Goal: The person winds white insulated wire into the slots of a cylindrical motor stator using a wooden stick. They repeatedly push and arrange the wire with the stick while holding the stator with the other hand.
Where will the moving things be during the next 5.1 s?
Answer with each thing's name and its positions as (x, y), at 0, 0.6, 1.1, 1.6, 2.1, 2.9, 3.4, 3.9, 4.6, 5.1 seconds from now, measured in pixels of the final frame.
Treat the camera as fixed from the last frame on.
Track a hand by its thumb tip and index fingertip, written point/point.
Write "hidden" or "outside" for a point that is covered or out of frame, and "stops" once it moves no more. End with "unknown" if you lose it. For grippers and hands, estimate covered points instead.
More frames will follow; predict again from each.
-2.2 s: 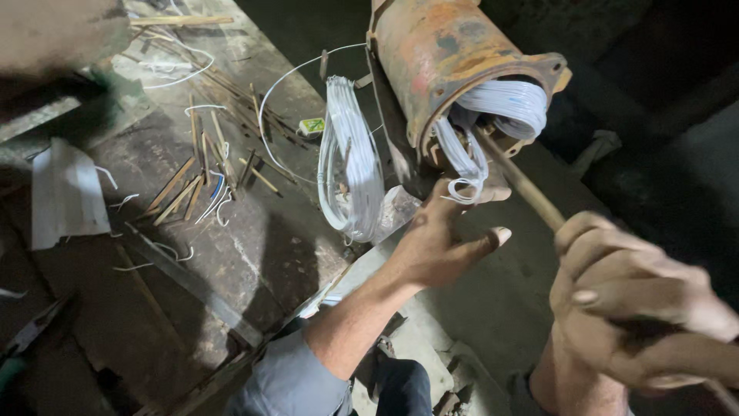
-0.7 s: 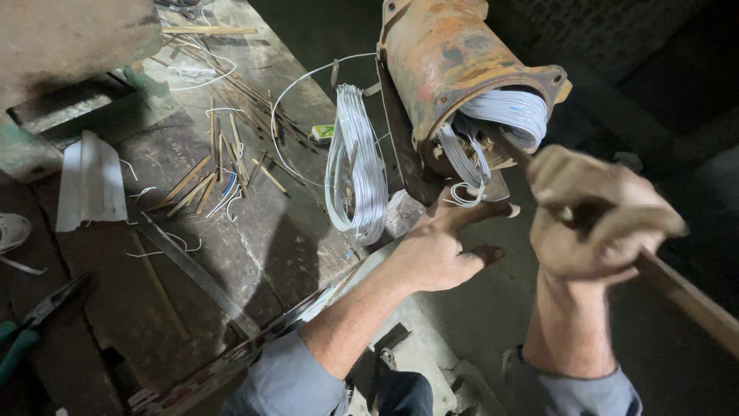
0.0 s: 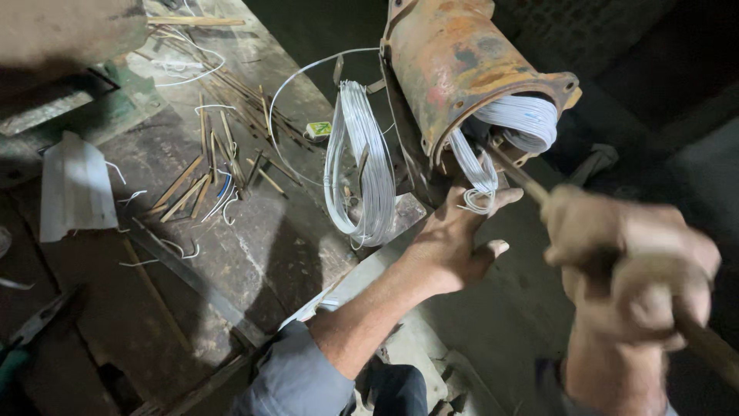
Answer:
long wooden stick: (612, 260) (602, 209) (621, 277) (633, 268) (641, 257) (641, 225) (629, 222) (626, 255) (642, 230) (644, 258)
left hand: (503, 253)/(515, 194) (494, 255)/(502, 197) (503, 254)/(501, 197) (506, 243)/(508, 203) (498, 233)/(490, 194) (485, 234)/(490, 199) (512, 233)/(485, 184) (521, 235)/(483, 184) (506, 244)/(487, 186) (493, 239)/(496, 171)
right hand: (676, 273)/(566, 254) (617, 210)/(557, 201) (713, 333)/(580, 283) outside/(630, 292) outside/(654, 313) outside/(656, 251) outside/(642, 227) (724, 297)/(602, 236) outside/(620, 199) outside/(620, 241)

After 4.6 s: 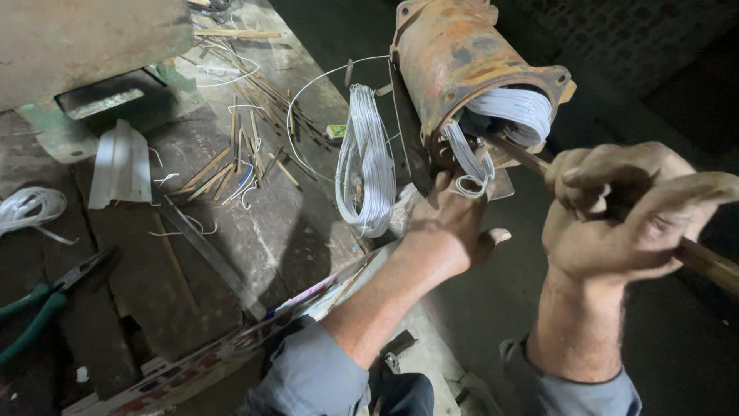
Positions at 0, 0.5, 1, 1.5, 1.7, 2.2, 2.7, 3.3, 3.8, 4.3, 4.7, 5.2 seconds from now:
long wooden stick: (612, 210) (621, 243) (574, 240) (629, 251) (626, 247) (615, 232) (606, 222) (623, 173) (640, 223) (626, 225) (628, 154) (643, 262)
left hand: (500, 239)/(484, 182) (490, 236)/(495, 169) (486, 246)/(482, 187) (488, 249)/(495, 191) (490, 247)/(499, 187) (493, 248)/(498, 190) (484, 244)/(495, 190) (490, 250)/(499, 183) (495, 249)/(497, 180) (494, 251)/(493, 183) (502, 250)/(501, 184) (496, 254)/(497, 188)
right hand: (706, 225)/(595, 183) (717, 275)/(600, 228) (622, 224)/(545, 208) outside/(612, 243) outside/(600, 253) (712, 301)/(601, 247) (702, 288)/(601, 245) (726, 179)/(626, 151) outside/(630, 189) (695, 283)/(608, 207) outside/(630, 140) (737, 292)/(627, 243)

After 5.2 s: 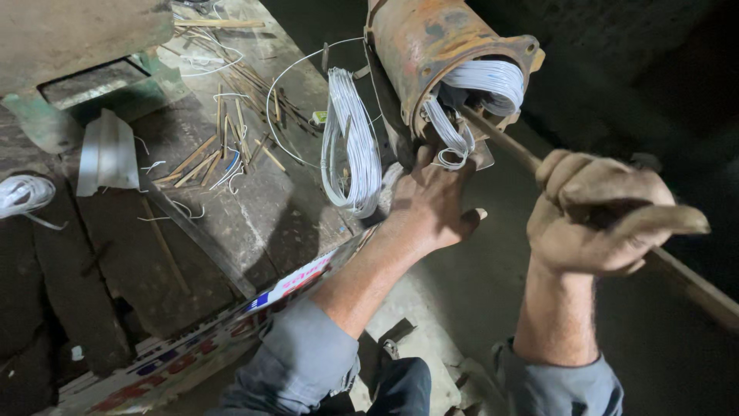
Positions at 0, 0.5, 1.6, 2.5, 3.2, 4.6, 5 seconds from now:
long wooden stick: (600, 214) (577, 183) (509, 158) (600, 257) (567, 233) (577, 237) (550, 192)
rusty motor stator with white windings: (447, 53) (446, 55) (451, 44) (451, 50) (466, 53) (482, 57) (480, 57)
left hand: (472, 223)/(471, 159) (473, 219)/(469, 163) (455, 219)/(450, 176) (461, 223)/(456, 166) (438, 194)/(437, 179) (440, 116)/(403, 48) (440, 111)/(396, 40)
right hand: (683, 234)/(586, 198) (653, 169)/(568, 169) (506, 101)/(476, 131) (680, 296)/(592, 251) (677, 315)/(588, 259) (632, 261)/(561, 242) (595, 181)/(522, 180)

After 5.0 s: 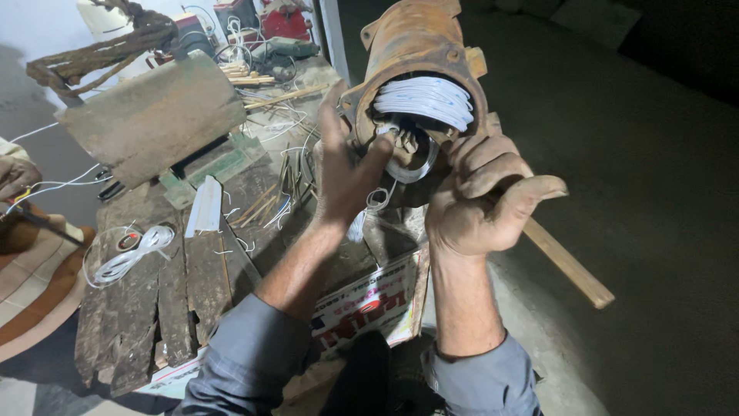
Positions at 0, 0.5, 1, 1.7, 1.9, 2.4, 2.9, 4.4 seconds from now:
long wooden stick: (508, 214) (569, 317) (622, 318) (444, 235) (457, 224) (409, 268) (553, 240) (454, 185)
rusty motor stator with white windings: (418, 75) (420, 79) (390, 79) (364, 78) (396, 75) (381, 76) (376, 73) (397, 73)
left hand: (388, 139)/(337, 84) (385, 134)/(340, 79) (387, 141)/(347, 91) (378, 194)/(393, 152) (401, 205)/(421, 170) (441, 207)/(415, 166) (407, 200)/(404, 123) (405, 178)/(391, 160)
right hand: (568, 195)/(475, 202) (716, 397)/(539, 314) outside (438, 247)/(438, 222) (456, 220)/(455, 223) (389, 319)/(428, 299) (600, 292)/(598, 343) (419, 206)/(422, 182)

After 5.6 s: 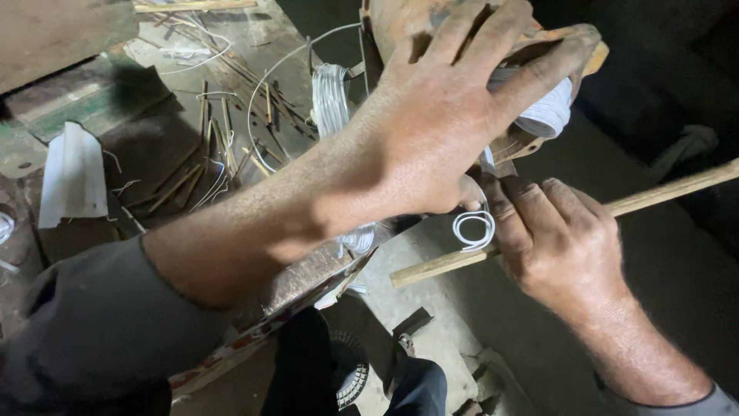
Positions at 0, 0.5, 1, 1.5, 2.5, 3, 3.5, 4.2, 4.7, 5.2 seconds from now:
long wooden stick: (572, 221) (533, 192) (541, 238) (540, 253) hidden hidden (667, 334) outside outside (671, 400)
rusty motor stator with white windings: (473, 52) (475, 40) (479, 48) (474, 44) (449, 35) (438, 59) (451, 99) (470, 116) (455, 97) (456, 87)
left hand: (464, 174)/(591, 32) (485, 119)/(589, 66) (472, 136)/outside (458, 114)/outside outside (343, 134)/(298, 68) (513, 331)/(497, 273) (417, 209)/(341, 139) (421, 177)/(347, 122) (416, 178)/(349, 119)
right hand: (504, 219)/(494, 175) (491, 190)/(482, 153) (483, 202)/(484, 158) (455, 202)/(472, 160) (544, 145)/(563, 125) unknown

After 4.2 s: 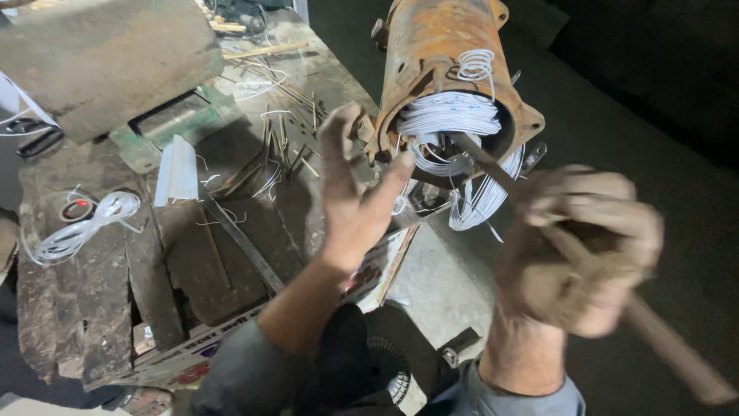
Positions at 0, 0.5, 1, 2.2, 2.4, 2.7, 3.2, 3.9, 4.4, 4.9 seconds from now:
long wooden stick: (577, 257) (574, 260) (572, 240) (611, 279) (494, 360) (300, 322) (312, 153) stops
small flat metal blade: hidden hidden hidden hidden hidden hidden (324, 172) (495, 189) (464, 153) (460, 165)
left hand: (411, 154)/(353, 103) (423, 142)/(364, 103) (420, 145)/(365, 100) (354, 168)/(324, 135) (327, 209)/(316, 190) (241, 214)/(235, 209) (307, 205)/(296, 192) (380, 206)/(376, 199) (424, 197)/(444, 141) (433, 197)/(445, 130)
right hand: (617, 275)/(552, 233) (612, 258)/(543, 222) (596, 214)/(537, 195) (728, 338)/(704, 352) (555, 342)/(555, 329) (316, 355)/(312, 338) (318, 227)/(308, 204) (483, 190)/(509, 210) (468, 185)/(474, 153) (470, 183)/(468, 155)

